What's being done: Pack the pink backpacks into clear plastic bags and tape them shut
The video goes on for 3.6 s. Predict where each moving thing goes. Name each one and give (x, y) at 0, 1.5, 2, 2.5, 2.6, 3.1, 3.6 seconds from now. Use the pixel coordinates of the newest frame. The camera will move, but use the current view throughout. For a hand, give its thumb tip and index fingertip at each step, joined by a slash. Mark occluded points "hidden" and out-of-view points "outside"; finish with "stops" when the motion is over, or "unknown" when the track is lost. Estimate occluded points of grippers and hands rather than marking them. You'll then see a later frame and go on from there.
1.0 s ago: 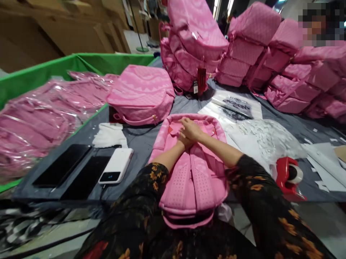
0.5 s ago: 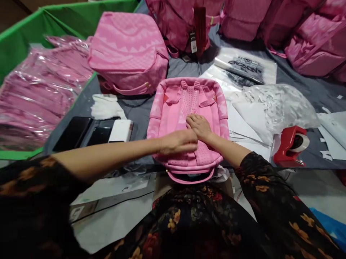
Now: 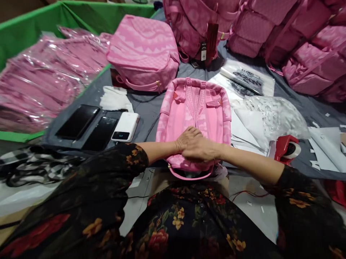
pink backpack: (195, 126) (193, 139) (193, 137) (194, 138) (194, 139) (196, 146) (196, 146)
clear plastic bag: (243, 81) (243, 81) (241, 80) (238, 77) (233, 79) (196, 70) (190, 102)
left hand: (200, 141)/(200, 140) (202, 124)/(202, 111) (202, 123)/(202, 110) (203, 122)/(203, 109) (203, 122)/(203, 109) (204, 95)/(203, 94) (190, 107)/(182, 87)
right hand: (187, 154)/(187, 151) (224, 95)/(225, 95) (237, 85)/(235, 89) (244, 73)/(243, 80) (252, 57)/(248, 65) (207, 73)/(213, 83) unknown

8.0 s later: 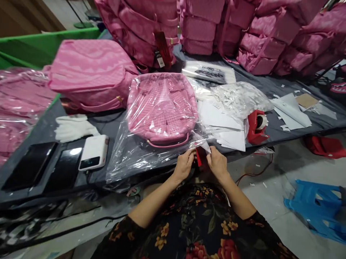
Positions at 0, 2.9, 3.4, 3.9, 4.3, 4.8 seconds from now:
clear plastic bag: (159, 122) (165, 126) (167, 126) (165, 124) (164, 121) (166, 121)
right hand: (209, 154)/(208, 149) (229, 159)/(231, 159) (217, 141)/(222, 147) (223, 143)/(224, 137) (229, 139)/(226, 142) (220, 129)/(220, 131)

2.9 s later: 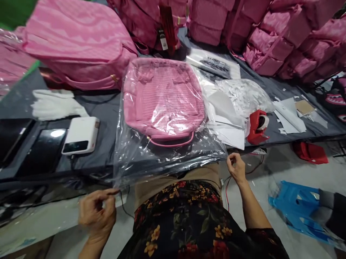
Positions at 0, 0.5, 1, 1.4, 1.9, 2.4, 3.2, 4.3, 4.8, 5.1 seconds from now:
clear plastic bag: (165, 117) (168, 117) (166, 114) (166, 111) (168, 111) (169, 112) (163, 107) (165, 109) (166, 107) (163, 106)
right hand: (228, 157)/(229, 158) (219, 138)/(221, 145) (224, 141)/(224, 135) (230, 138)/(227, 140) (222, 127)/(222, 129) (225, 126)/(223, 128) (261, 129)/(261, 131) (257, 139)/(261, 146) (191, 129)/(198, 127) (185, 129)/(187, 124)

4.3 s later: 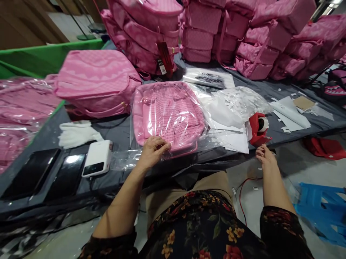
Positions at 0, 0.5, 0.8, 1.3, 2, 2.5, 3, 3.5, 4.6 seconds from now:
clear plastic bag: (169, 124) (170, 121) (167, 121) (169, 122) (171, 122) (173, 122) (172, 121) (169, 120) (177, 121)
left hand: (171, 144)/(168, 150) (171, 143)/(169, 149) (171, 144)/(169, 149) (169, 146)/(168, 148) (149, 146)/(149, 148) (149, 145)/(148, 148) (148, 146)/(147, 149) (150, 143)/(149, 147) (149, 127)/(149, 122)
right hand: (260, 140)/(266, 147) (193, 139)/(200, 136) (189, 139)/(190, 135) (189, 147)/(193, 140) (267, 130)/(271, 132) unknown

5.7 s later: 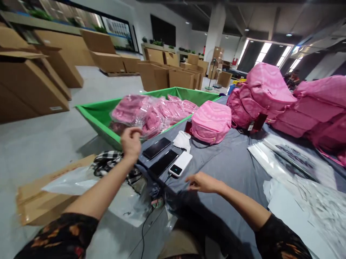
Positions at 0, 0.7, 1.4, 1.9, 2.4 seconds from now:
pink backpack: (131, 112) (127, 121) stops
clear plastic bag: (132, 112) (129, 121) stops
pink backpack with shark-mouth pattern: (211, 122) (219, 132) (231, 183) (235, 185) (232, 193)
left hand: (149, 134)/(152, 134) (234, 161)/(229, 160) (222, 224)/(234, 218) (214, 215)/(235, 212) (244, 157)/(227, 162)
right hand: (187, 192)/(184, 187) (243, 219)/(238, 218) (300, 209)/(297, 205) (307, 220)/(312, 219) (314, 218)/(309, 212)

